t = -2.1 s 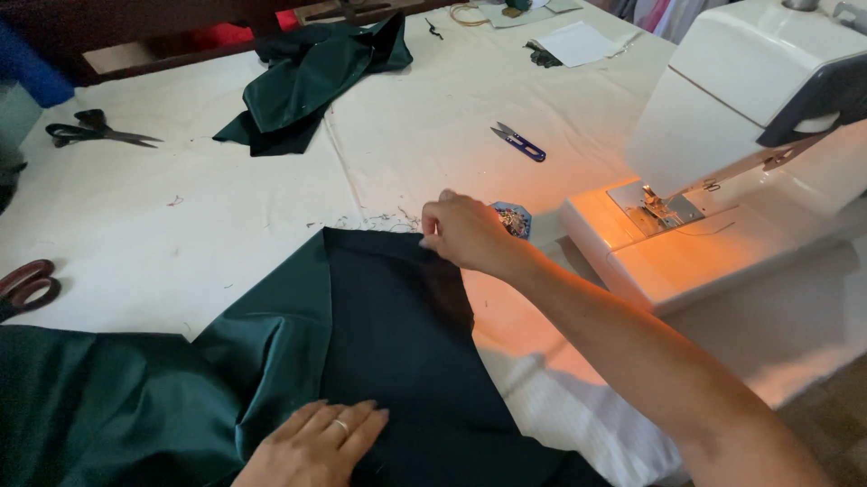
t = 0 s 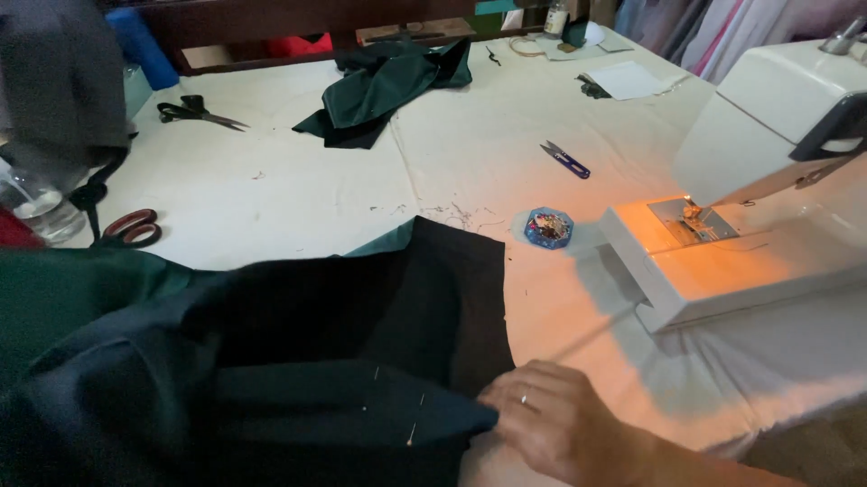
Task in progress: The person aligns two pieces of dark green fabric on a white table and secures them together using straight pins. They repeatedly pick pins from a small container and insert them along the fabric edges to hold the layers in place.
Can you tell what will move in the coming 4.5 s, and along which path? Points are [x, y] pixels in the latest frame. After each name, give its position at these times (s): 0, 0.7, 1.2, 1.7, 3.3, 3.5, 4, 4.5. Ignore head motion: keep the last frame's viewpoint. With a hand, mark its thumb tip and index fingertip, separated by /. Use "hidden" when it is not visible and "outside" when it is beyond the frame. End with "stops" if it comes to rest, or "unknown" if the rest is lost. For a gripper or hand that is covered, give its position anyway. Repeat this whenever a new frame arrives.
large dark green satin fabric: [251, 365] [272, 179] [303, 264] [273, 280] [311, 319] [316, 325] [327, 315] [332, 302]
right hand: [490, 427]/[485, 414] [516, 12]/[526, 27] [429, 181]/[445, 153] [502, 289]/[468, 275] [592, 438]/[561, 437] [570, 454]/[555, 451] [576, 402]/[560, 413] [469, 296]/[493, 293]

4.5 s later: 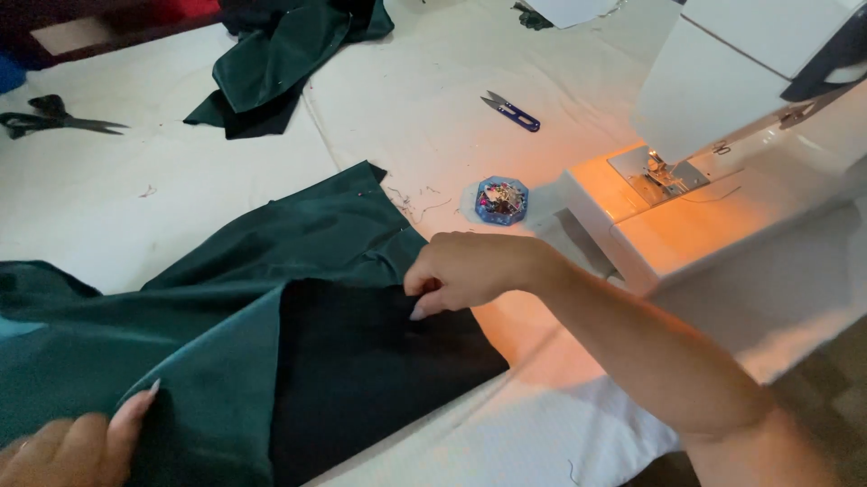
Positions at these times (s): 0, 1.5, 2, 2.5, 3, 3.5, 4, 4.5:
large dark green satin fabric: [251, 352] [284, 311] [293, 301] [297, 299] [295, 300] [292, 299] [286, 303] [260, 316]
left hand: [171, 419]/[120, 437] [451, 430]/[459, 347] [467, 428]/[484, 352] [468, 445]/[487, 350] [470, 438]/[488, 354] [466, 441]/[489, 356] [464, 436]/[487, 357] [459, 437]/[485, 366]
right hand: [415, 315]/[443, 306] [410, 290]/[417, 283] [417, 287]/[425, 277] [414, 282]/[424, 274] [411, 280]/[421, 272] [415, 276]/[423, 270] [417, 274]/[424, 269] [527, 169]/[512, 184]

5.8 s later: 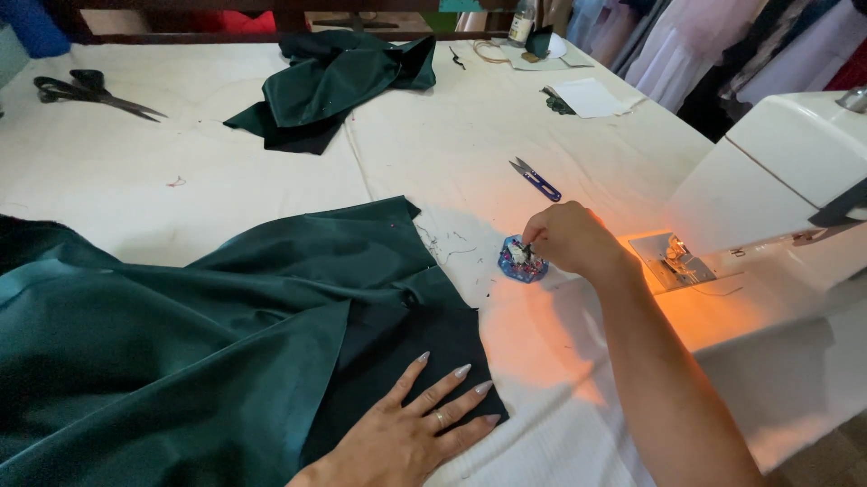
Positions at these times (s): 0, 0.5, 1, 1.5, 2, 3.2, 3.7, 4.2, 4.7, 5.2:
large dark green satin fabric: [264, 345] [264, 347] [292, 338] [303, 334] [303, 336] [299, 340] [311, 340] [301, 340] stops
straight pin: [527, 253] [511, 289] [491, 335] [498, 387] [493, 384] [489, 379] [491, 374] [488, 376] [495, 382] [492, 387]
left hand: outside/[503, 423] outside/[503, 425] outside/[509, 419] outside/[514, 418] outside/[511, 419] [487, 439]/[489, 415] [502, 419]/[496, 409] [494, 396]/[492, 386] [505, 412]/[491, 405] [495, 421]/[483, 401]
right hand: [544, 242]/[526, 249] [511, 241]/[513, 248] [502, 333]/[496, 321] [510, 388]/[511, 383] [505, 387]/[505, 384] [498, 383]/[496, 376] [499, 373]/[492, 374] [492, 367]/[487, 373] [492, 366]/[494, 374] [487, 367]/[489, 380]

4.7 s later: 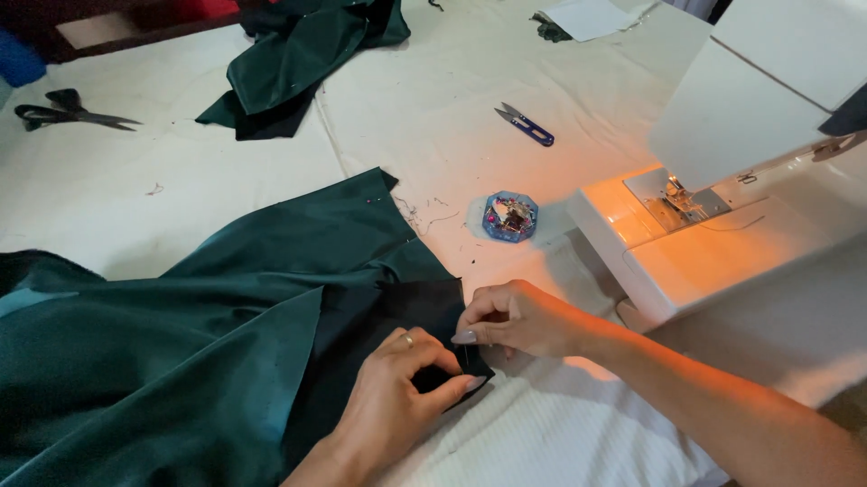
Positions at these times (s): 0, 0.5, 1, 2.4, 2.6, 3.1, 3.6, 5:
large dark green satin fabric: [247, 335] [248, 337] [251, 335] [244, 339] [246, 339] [258, 329] [274, 316] [259, 327]
straight pin: [465, 352] [463, 357] [460, 353] hidden hidden [482, 347] hidden [477, 342]
left hand: [473, 383]/[459, 376] [468, 391]/[454, 372] [462, 385]/[459, 372] [441, 386]/[465, 332] [450, 389]/[466, 339] [481, 468]/[482, 378] [464, 441]/[477, 386] [451, 442]/[468, 397]
right hand: [460, 336]/[464, 343] [456, 337]/[460, 350] [458, 336]/[461, 350] [469, 373]/[499, 342] [473, 370]/[501, 347] [495, 342]/[494, 333] [512, 349]/[505, 349] [475, 316]/[477, 317]

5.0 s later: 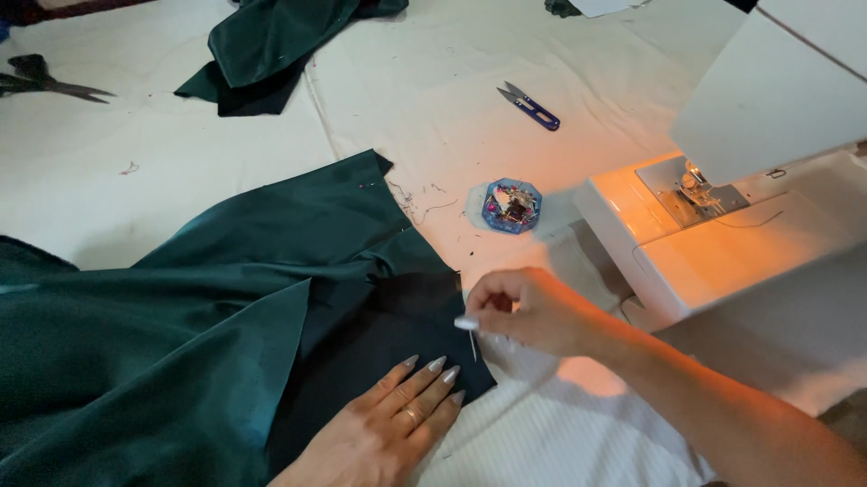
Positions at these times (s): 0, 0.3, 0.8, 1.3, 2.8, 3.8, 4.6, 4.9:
large dark green satin fabric: [237, 330] [242, 330] [260, 319] [262, 317] [226, 331] [230, 332] [236, 333] [239, 329]
straight pin: [474, 345] [523, 335] [531, 361] [529, 363] [468, 384] [460, 371] [466, 366] [464, 364]
left hand: [445, 454]/[464, 404] [462, 468]/[477, 388] [453, 469]/[485, 384] [449, 467]/[487, 390] outside/[476, 397] [468, 435]/[474, 397] [469, 408]/[474, 387] [470, 397]/[472, 379]
right hand: [472, 317]/[475, 319] [537, 331]/[537, 332] [553, 361]/[537, 355] [544, 367]/[540, 358] [485, 380]/[478, 377] [482, 376]/[466, 365] [485, 369]/[466, 357] [487, 365]/[467, 356]

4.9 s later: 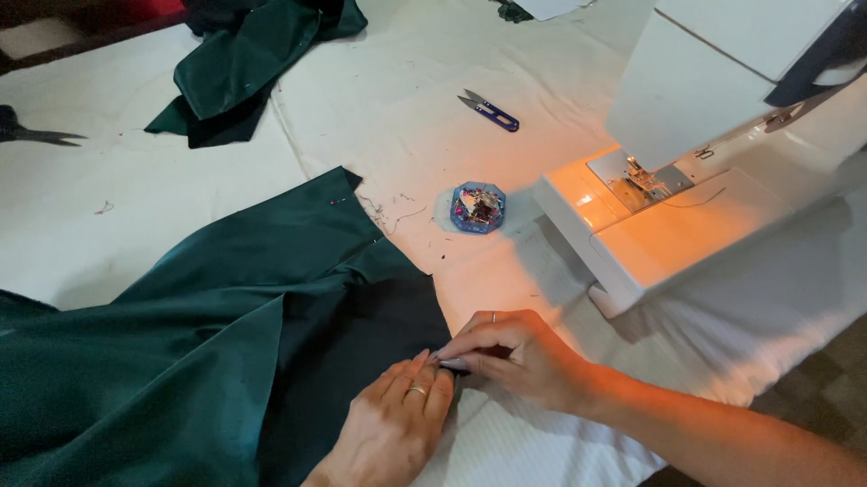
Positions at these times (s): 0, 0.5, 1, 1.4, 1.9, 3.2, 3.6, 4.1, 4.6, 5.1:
large dark green satin fabric: [217, 349] [211, 344] [218, 335] [222, 331] [233, 328] [226, 328] [223, 334] stops
straight pin: [436, 361] [448, 374] [461, 386] [466, 382] [471, 386] [467, 393] [462, 393] [459, 383] [455, 379] [446, 375]
left hand: [448, 393]/[448, 376] [447, 411]/[439, 368] [427, 389]/[435, 364] [424, 405]/[443, 368] [435, 406]/[443, 375] [433, 404]/[446, 368] [432, 406]/[446, 364] [430, 401]/[443, 365] stops
right hand: [458, 360]/[439, 354] [454, 397]/[459, 392] [467, 407]/[461, 397] [461, 420]/[483, 401] [464, 407]/[490, 390] [462, 395]/[472, 422] [458, 406]/[469, 424] [462, 400]/[472, 415] [456, 390]/[468, 412] [447, 377]/[463, 400]

